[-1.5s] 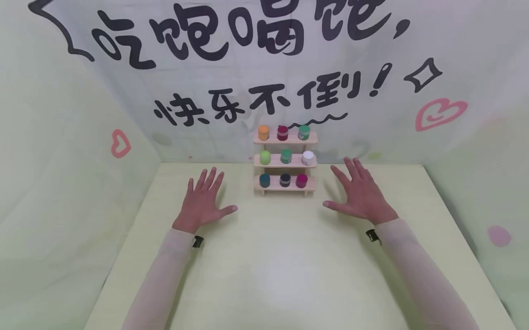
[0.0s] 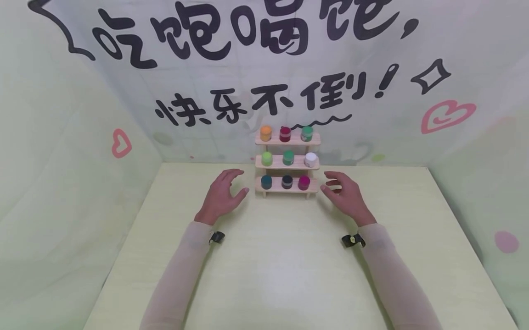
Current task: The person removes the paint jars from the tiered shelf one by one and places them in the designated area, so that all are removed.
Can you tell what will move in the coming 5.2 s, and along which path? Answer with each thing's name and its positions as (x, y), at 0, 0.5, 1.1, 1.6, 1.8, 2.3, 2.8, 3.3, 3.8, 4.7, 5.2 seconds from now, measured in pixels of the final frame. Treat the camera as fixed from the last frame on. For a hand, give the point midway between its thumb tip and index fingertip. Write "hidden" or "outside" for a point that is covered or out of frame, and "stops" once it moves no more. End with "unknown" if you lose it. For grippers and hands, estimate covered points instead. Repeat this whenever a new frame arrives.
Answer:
orange paint jar: (266, 134) (266, 134) (266, 134) (266, 134) (266, 134) (266, 133) (266, 133) (260, 135) (252, 141) (240, 170) (237, 184)
left hand: (246, 181) (248, 167) (254, 146) (258, 135) (259, 132) (263, 130) (268, 131) (263, 132) (254, 138) (242, 167) (239, 183)
right hand: (326, 180) (320, 183) (315, 184) stops

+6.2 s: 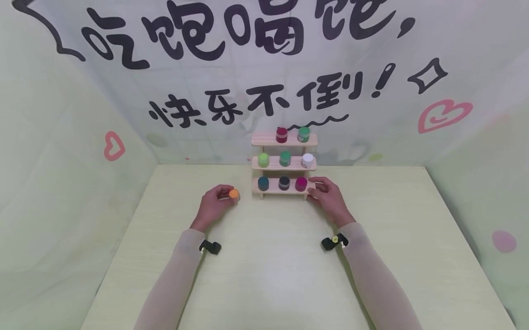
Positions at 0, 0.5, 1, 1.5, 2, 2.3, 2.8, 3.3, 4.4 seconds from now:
left hand: (236, 195) (234, 193) (231, 181) (240, 164) (251, 151) (256, 142) (271, 136) (279, 133) (281, 134)

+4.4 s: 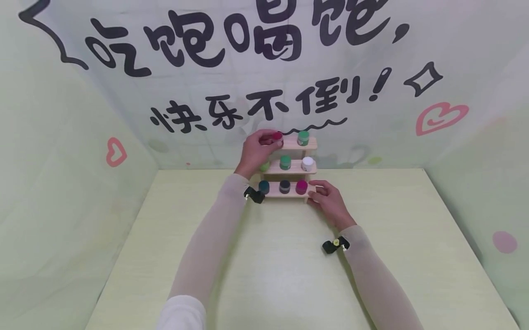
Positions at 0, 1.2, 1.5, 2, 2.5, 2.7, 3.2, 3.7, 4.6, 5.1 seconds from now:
dark red paint jar: (278, 138) (258, 149) (251, 157) (240, 169) (229, 181) (226, 187) (219, 197) (217, 200) stops
left hand: (281, 137) (260, 146) (254, 154) (242, 167) (231, 180) (227, 185) (220, 196) (218, 200) (217, 199) (215, 190)

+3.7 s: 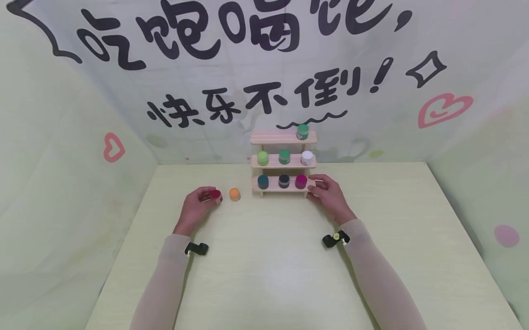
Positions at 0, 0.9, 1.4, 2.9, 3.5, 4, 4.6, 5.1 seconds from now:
left hand: (217, 195) (216, 195) (214, 185) (250, 150) (268, 139) (283, 129) (302, 128) (306, 131)

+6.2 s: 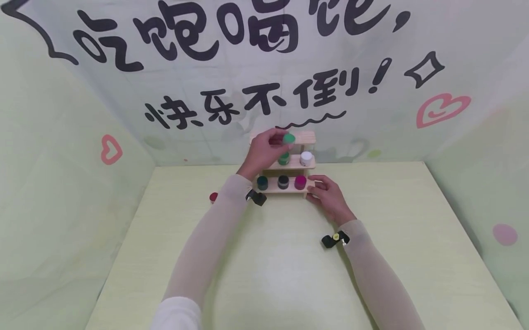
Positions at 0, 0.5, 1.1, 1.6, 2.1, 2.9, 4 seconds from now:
green paint jar: (289, 141) (281, 147) (263, 160) (249, 168) (233, 176) (206, 187) (196, 201)
left hand: (292, 138) (285, 146) (266, 158) (253, 166) (235, 174) (207, 185) (196, 200)

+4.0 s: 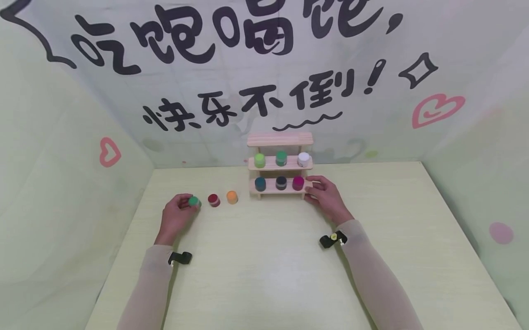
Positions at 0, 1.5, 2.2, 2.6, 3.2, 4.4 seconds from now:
left hand: (195, 201) (200, 180) (220, 169) (235, 162) (253, 159) (262, 157)

